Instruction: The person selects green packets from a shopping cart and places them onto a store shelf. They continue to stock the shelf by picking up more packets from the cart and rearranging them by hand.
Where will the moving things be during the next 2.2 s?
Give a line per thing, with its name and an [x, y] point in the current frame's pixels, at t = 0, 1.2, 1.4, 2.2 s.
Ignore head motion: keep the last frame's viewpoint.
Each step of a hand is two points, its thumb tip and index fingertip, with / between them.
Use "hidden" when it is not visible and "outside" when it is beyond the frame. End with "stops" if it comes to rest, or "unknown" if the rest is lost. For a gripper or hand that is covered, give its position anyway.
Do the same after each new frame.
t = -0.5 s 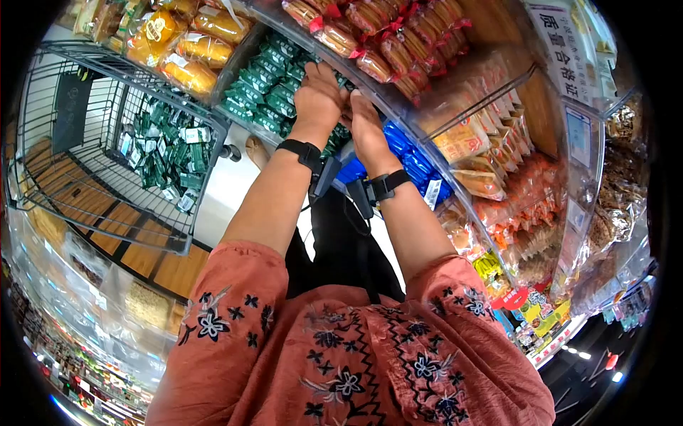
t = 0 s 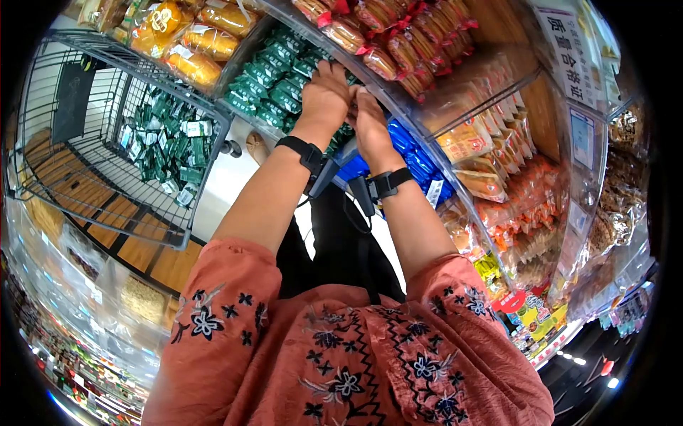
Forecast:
green snack packets: [351, 94] [346, 106] stops
left hand: [354, 89]/[335, 70] [333, 97]/[335, 80] [338, 102]/[340, 81] [340, 106]/[335, 86]
right hand: [361, 88]/[344, 91] [356, 75]/[346, 74] [352, 76]/[346, 76] [352, 84]/[351, 77]

